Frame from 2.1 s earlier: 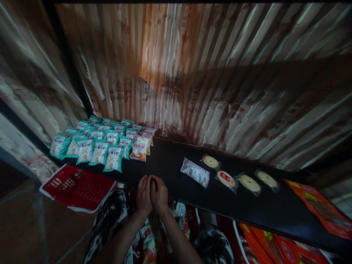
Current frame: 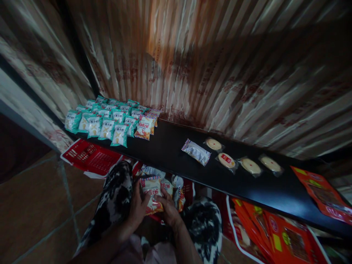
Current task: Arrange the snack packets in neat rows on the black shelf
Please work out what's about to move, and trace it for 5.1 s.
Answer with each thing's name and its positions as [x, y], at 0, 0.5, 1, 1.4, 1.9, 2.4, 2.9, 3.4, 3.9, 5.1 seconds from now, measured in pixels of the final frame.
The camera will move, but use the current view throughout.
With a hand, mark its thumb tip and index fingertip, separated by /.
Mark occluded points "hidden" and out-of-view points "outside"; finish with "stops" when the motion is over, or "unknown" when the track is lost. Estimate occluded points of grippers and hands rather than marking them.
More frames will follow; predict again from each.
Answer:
left hand: [147, 192]/[140, 181] [146, 187]/[146, 184] [144, 188]/[146, 185] [144, 187]/[146, 186] [142, 184]/[145, 186] [141, 185]/[142, 187] [139, 186]/[142, 190] [140, 184]/[139, 180] [141, 184]/[143, 188] [148, 188]/[148, 183]
right hand: [156, 197]/[157, 184] [158, 193]/[156, 185] [159, 192]/[155, 188] [158, 191]/[155, 188] [154, 198]/[153, 186] [153, 203]/[152, 187] [153, 203]/[151, 186] [157, 200]/[155, 184] [159, 197]/[155, 186] [161, 192]/[158, 185]

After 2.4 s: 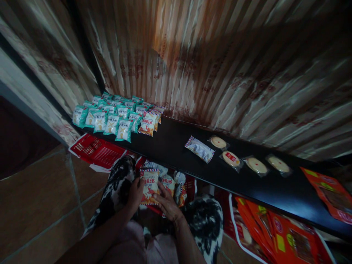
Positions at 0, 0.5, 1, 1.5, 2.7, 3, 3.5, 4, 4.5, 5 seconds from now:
left hand: [144, 179]/[145, 182] [141, 180]/[145, 184] [143, 178]/[142, 175] [143, 178]/[146, 182] [151, 182]/[151, 177] [151, 183]/[152, 179] [154, 185]/[155, 180] [148, 179]/[148, 178] [146, 177]/[146, 176] [150, 181]/[146, 179]
right hand: [155, 196]/[154, 181] [155, 196]/[154, 180] [159, 193]/[157, 178] [161, 191]/[158, 180] [163, 186]/[160, 180] [161, 186]/[158, 180] [162, 185]/[159, 181] [156, 192]/[154, 182] stops

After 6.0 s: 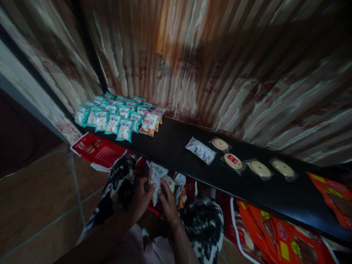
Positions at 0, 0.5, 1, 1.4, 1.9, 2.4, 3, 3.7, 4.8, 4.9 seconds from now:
cream and orange snack packet with striped edges: [155, 183] [160, 182] [160, 182] [160, 182] [157, 181] [153, 178] [148, 176] [148, 152] [148, 133] [147, 132]
left hand: [153, 184]/[151, 181] [154, 187]/[154, 184] [153, 186]/[153, 185] [153, 187]/[150, 182] [154, 184]/[152, 179] [148, 183]/[145, 177] [143, 174]/[144, 173] [142, 153]/[142, 150] [141, 138]/[139, 133] [141, 138]/[138, 132]
right hand: [159, 191]/[160, 180] [157, 192]/[160, 180] [160, 190]/[160, 182] [160, 190]/[159, 183] [159, 189]/[159, 183] [154, 188]/[151, 183] [149, 183]/[146, 179] [146, 159]/[146, 157] [148, 140]/[148, 139] [148, 140]/[148, 138]

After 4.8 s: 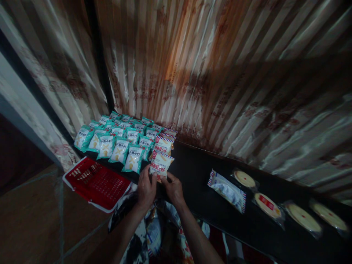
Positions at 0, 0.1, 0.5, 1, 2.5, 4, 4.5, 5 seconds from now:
cream and orange snack packet with striped edges: [161, 165] [160, 164] [159, 160] [158, 158] stops
left hand: [154, 173]/[150, 166] [154, 173]/[149, 164] [154, 172]/[152, 160] [154, 169]/[151, 158] [156, 169]/[152, 157] [160, 165]/[157, 152] stops
right hand: [161, 175]/[160, 172] [161, 175]/[160, 171] [160, 171]/[159, 168] [159, 169]/[159, 166] [160, 166]/[167, 157] [174, 145]/[170, 142] [174, 147]/[170, 144] [176, 154]/[173, 150]

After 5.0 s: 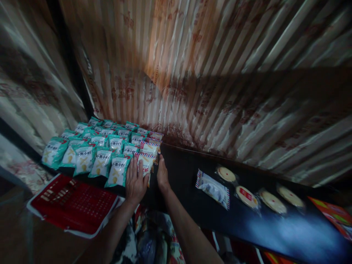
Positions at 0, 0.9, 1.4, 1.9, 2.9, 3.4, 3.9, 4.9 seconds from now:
cream and orange snack packet with silver back: hidden hidden [164, 253] [157, 259] [166, 258] outside outside outside
left hand: [147, 174]/[142, 161] [157, 242]/[163, 232] [158, 253]/[162, 230] [156, 239]/[150, 228] [159, 263]/[156, 243] [160, 252]/[159, 245] [159, 252]/[158, 247] outside/[163, 255]
right hand: [163, 159]/[159, 154] [178, 236]/[171, 228] [172, 257]/[165, 241] outside/[153, 259] [175, 260]/[169, 249] outside/[166, 254] unknown

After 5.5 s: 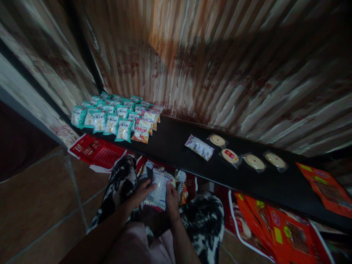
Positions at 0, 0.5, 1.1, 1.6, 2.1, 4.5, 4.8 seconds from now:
left hand: [155, 185]/[155, 182] [155, 184]/[155, 184] [157, 187]/[156, 187] [153, 183]/[152, 182] [156, 185]/[153, 182] [155, 175]/[153, 175] [152, 172]/[151, 175]
right hand: [168, 182]/[163, 188] [167, 182]/[162, 184] [168, 183]/[163, 185] [164, 184]/[166, 180] [164, 187]/[162, 183] unknown

